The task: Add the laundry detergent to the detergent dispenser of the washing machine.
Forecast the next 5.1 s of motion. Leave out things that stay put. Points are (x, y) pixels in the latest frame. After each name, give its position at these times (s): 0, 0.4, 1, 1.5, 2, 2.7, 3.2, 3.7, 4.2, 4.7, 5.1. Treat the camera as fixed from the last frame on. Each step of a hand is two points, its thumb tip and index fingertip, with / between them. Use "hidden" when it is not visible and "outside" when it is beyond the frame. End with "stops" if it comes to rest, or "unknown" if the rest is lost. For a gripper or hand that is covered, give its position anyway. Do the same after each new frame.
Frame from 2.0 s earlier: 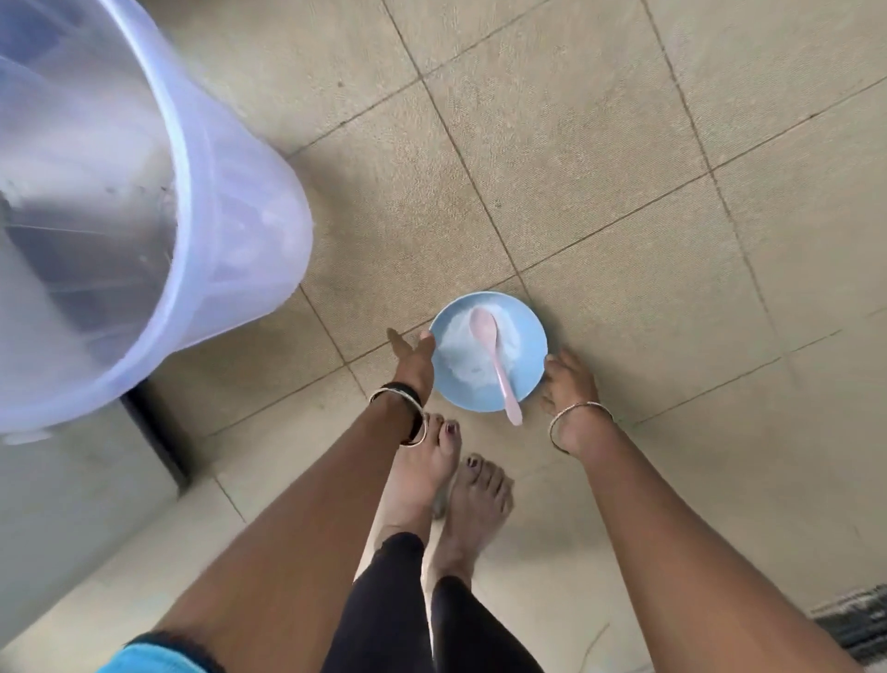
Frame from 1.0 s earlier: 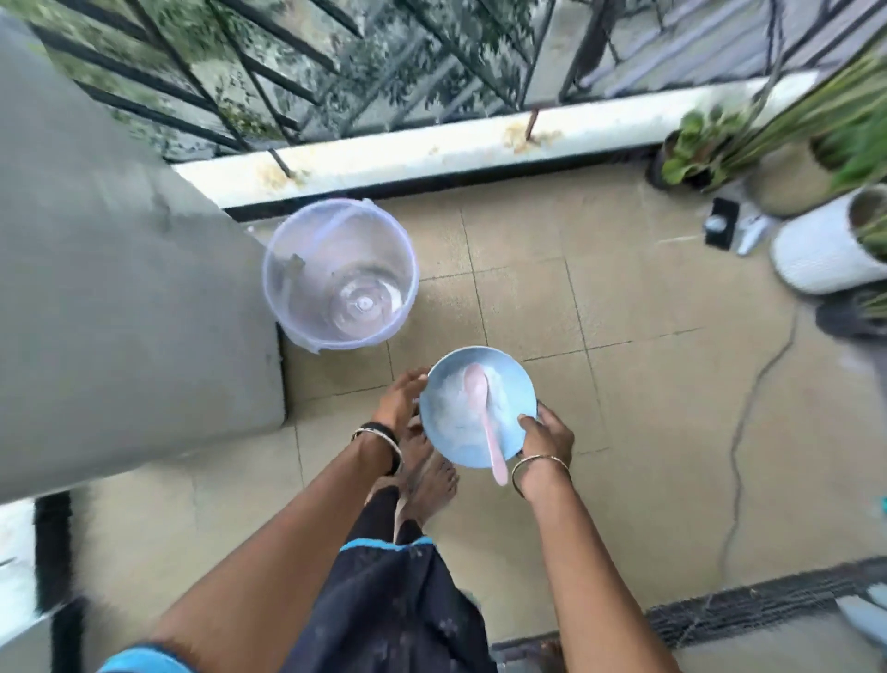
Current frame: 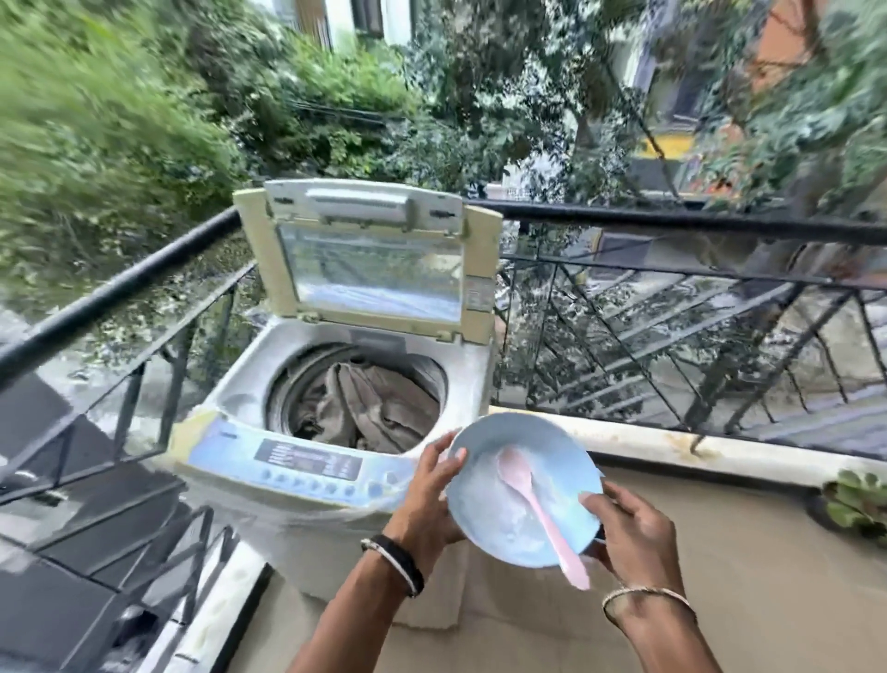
light blue bowl: (524, 490) (362, 490) (288, 400) (287, 360) (283, 343) (283, 336) (293, 331) (303, 315) (293, 310) (299, 318) (296, 318)
pink plastic spoon: (539, 511) (378, 506) (301, 412) (300, 368) (292, 352) (290, 344) (303, 340) (301, 326) (292, 319) (321, 302) (331, 313)
grey detergent dispenser drawer: (377, 340) (377, 340) (377, 340) (377, 340) (379, 342) (374, 339) (342, 304) stops
left hand: (474, 452)/(471, 437) (308, 458)/(322, 456) (236, 379)/(250, 381) (240, 335)/(256, 346) (244, 319)/(262, 329) (249, 310)/(264, 319) (261, 312)/(269, 317) (269, 292)/(280, 304) (265, 295)/(268, 298) (269, 293)/(283, 303) (264, 291)/(278, 304)
right hand: (581, 503)/(581, 491) (417, 486)/(418, 475) (388, 372)/(383, 378) (382, 333)/(382, 343) (394, 348)/(388, 357) (390, 356)/(375, 353) (337, 367)/(346, 347) (294, 334)/(310, 317) (284, 345)/(310, 336) (330, 295)/(331, 301) (339, 311)/(337, 309)

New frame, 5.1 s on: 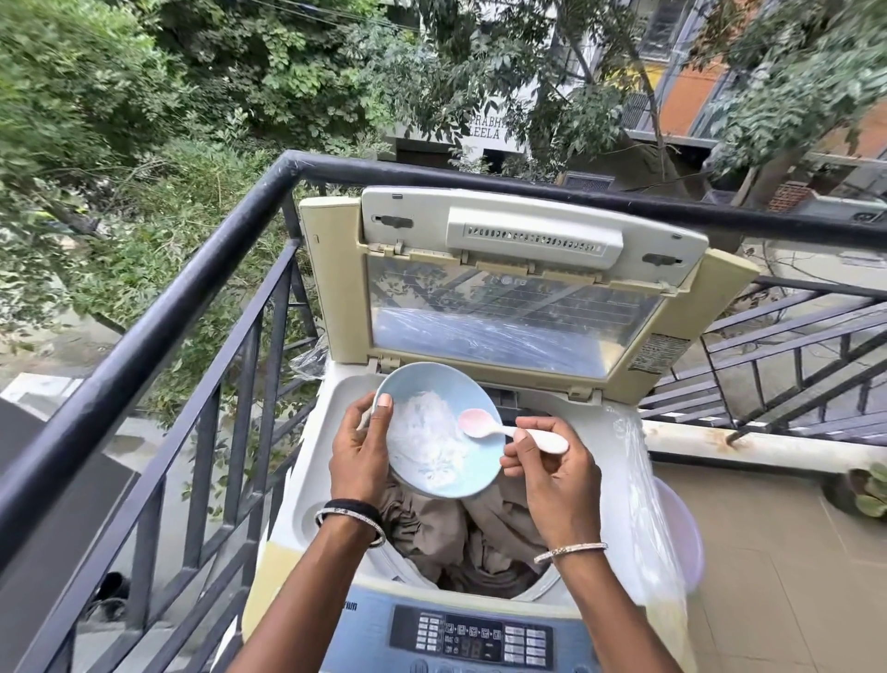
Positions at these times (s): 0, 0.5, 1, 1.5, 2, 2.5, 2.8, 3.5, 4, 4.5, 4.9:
light blue bowl: (438, 430) (455, 449) (444, 443) (428, 449) (424, 449) (423, 443) (423, 441) (439, 451) (447, 456) (443, 450) (434, 457)
pink plastic spoon: (509, 432) (493, 432) (515, 431) (543, 403) (518, 392) (520, 389) (525, 389) (496, 437) (481, 467) (524, 426) (534, 399)
left hand: (390, 396)/(391, 394) (409, 407)/(412, 403) (398, 409)/(396, 413) (383, 422)/(385, 428) (380, 422)/(381, 427) (379, 418)/(382, 422) (379, 416)/(381, 419) (396, 419)/(399, 423) (405, 410)/(409, 420) (399, 414)/(403, 425) (387, 423)/(393, 430)
right hand: (521, 430)/(518, 426) (513, 435)/(510, 430) (538, 433)/(534, 427) (561, 401)/(560, 401) (532, 381)/(530, 387) (539, 369)/(533, 386) (546, 372)/(542, 388) (511, 442)/(506, 434) (504, 472)/(499, 462) (550, 435)/(542, 428) (553, 401)/(549, 398)

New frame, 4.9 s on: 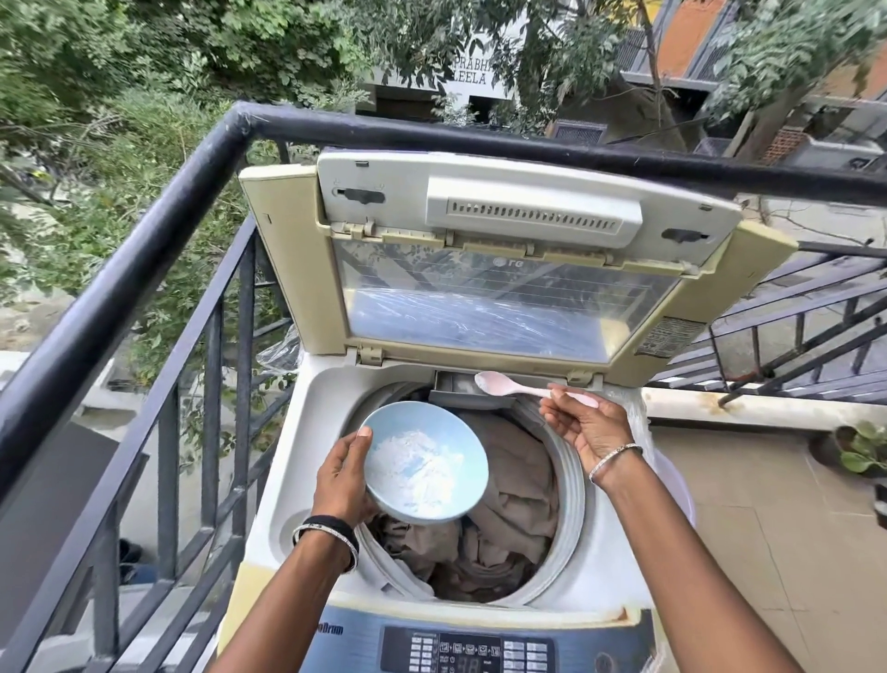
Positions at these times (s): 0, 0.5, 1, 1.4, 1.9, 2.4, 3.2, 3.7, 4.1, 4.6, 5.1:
light blue bowl: (423, 462) (426, 463) (427, 469) (426, 469) (427, 464) (435, 473) (373, 471) (379, 458) (398, 460) (524, 518) outside
pink plastic spoon: (532, 391) (529, 387) (524, 384) (514, 389) (526, 400) (467, 472) (407, 465) (410, 454) (431, 459) (558, 523) outside
left hand: (368, 428)/(375, 433) (369, 429)/(377, 436) (372, 434)/(378, 440) (368, 436)/(375, 441) (370, 435)/(380, 438) (376, 433)/(384, 432) (306, 441)/(325, 436) (319, 428)/(338, 427) (336, 418)/(352, 416) (468, 482)/(480, 483) outside
right hand: (553, 394)/(548, 389) (550, 388)/(548, 383) (538, 387)/(536, 380) (527, 399)/(520, 384) (542, 404)/(539, 393) (489, 470)/(497, 468) (521, 373)/(485, 408) (513, 353)/(484, 383) (503, 382)/(482, 393) (593, 552)/(575, 539) outside

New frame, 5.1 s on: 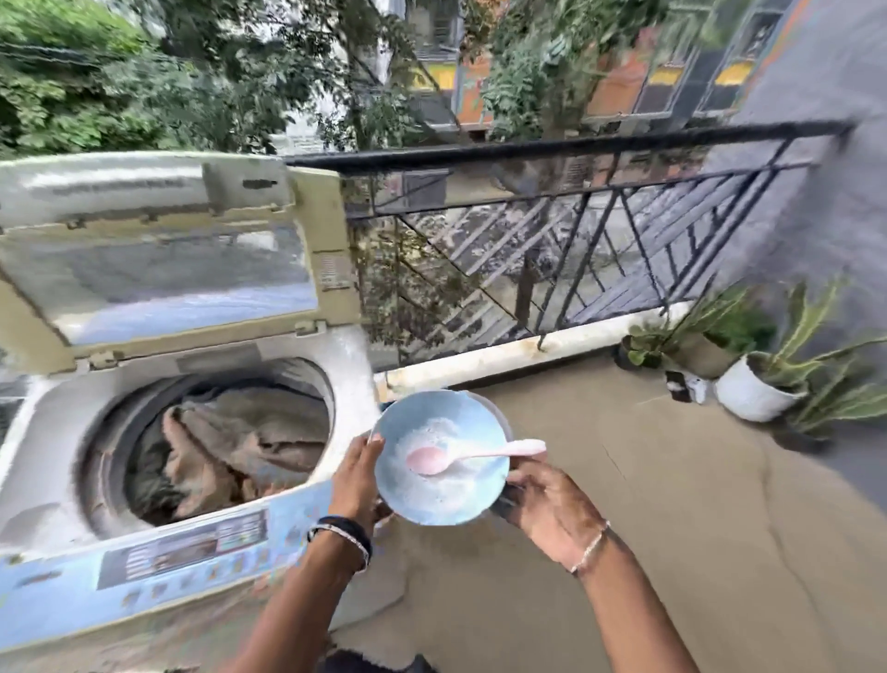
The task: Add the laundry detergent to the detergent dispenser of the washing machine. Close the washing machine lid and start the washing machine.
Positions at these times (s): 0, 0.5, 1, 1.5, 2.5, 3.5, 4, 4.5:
light blue bowl: (441, 457) (564, 484) (576, 480) (540, 523) (533, 533) stops
pink plastic spoon: (471, 452) (591, 486) (592, 481) (555, 521) (543, 535) stops
left hand: (389, 437)/(396, 439) (524, 460)/(531, 462) (548, 465)/(551, 462) (517, 526)/(515, 517) (512, 534)/(516, 535) (464, 492)/(465, 493) (240, 439)/(245, 439) outside
right hand: (502, 482)/(493, 462) (606, 511)/(596, 493) (601, 500)/(598, 493) (560, 532)/(561, 523) (562, 563)/(556, 563) (564, 517)/(551, 503) (366, 442)/(351, 433) (145, 234)/(108, 218)

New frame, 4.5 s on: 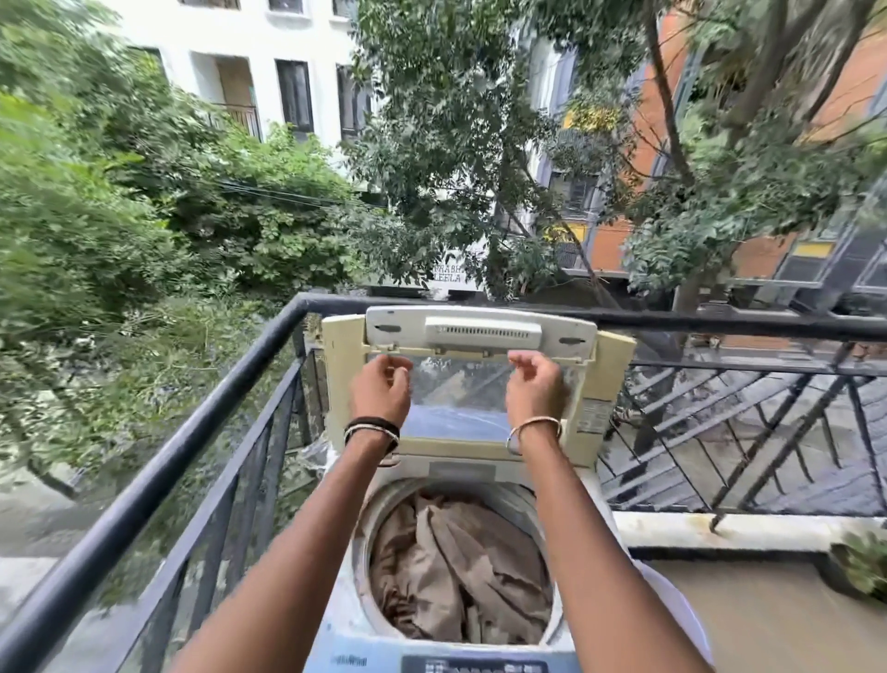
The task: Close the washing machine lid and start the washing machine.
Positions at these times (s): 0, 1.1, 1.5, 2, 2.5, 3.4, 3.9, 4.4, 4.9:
washing machine lid with window: (468, 389) (471, 415) (468, 472) (462, 515) stops
left hand: (403, 372)/(414, 371) (453, 414)/(439, 375) (440, 557)/(431, 514) (461, 626)/(421, 612) (446, 619)/(418, 629) (442, 618)/(422, 619) (436, 615)/(422, 616) (432, 611)/(424, 618) (424, 609)/(427, 614)
right hand: (518, 375)/(501, 360) (492, 420)/(501, 383) (497, 560)/(503, 526) (461, 643)/(490, 628) (577, 667)/(572, 632) outside outside outside outside

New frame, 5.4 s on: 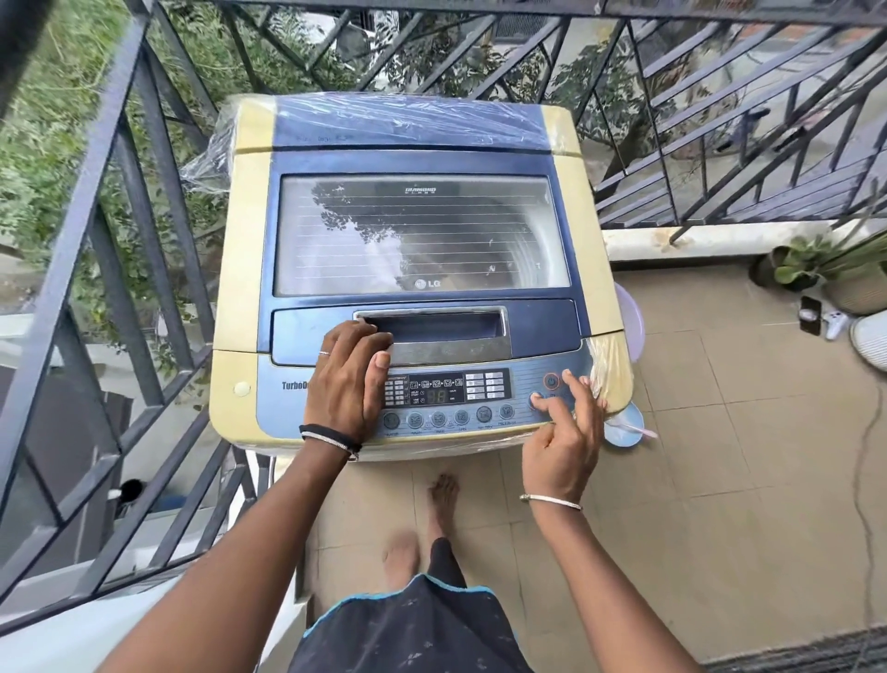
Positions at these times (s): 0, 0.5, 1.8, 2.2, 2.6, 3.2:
left hand: (373, 345)/(383, 339) (361, 340)/(392, 335) (362, 333)/(406, 323) (367, 332)/(409, 326) (377, 330)/(418, 324) (380, 314)/(418, 325)
right hand: (561, 422)/(536, 402) (447, 342)/(426, 333) (465, 327)/(432, 334) (465, 325)/(433, 335) (459, 321)/(430, 330) (475, 309)/(448, 321)

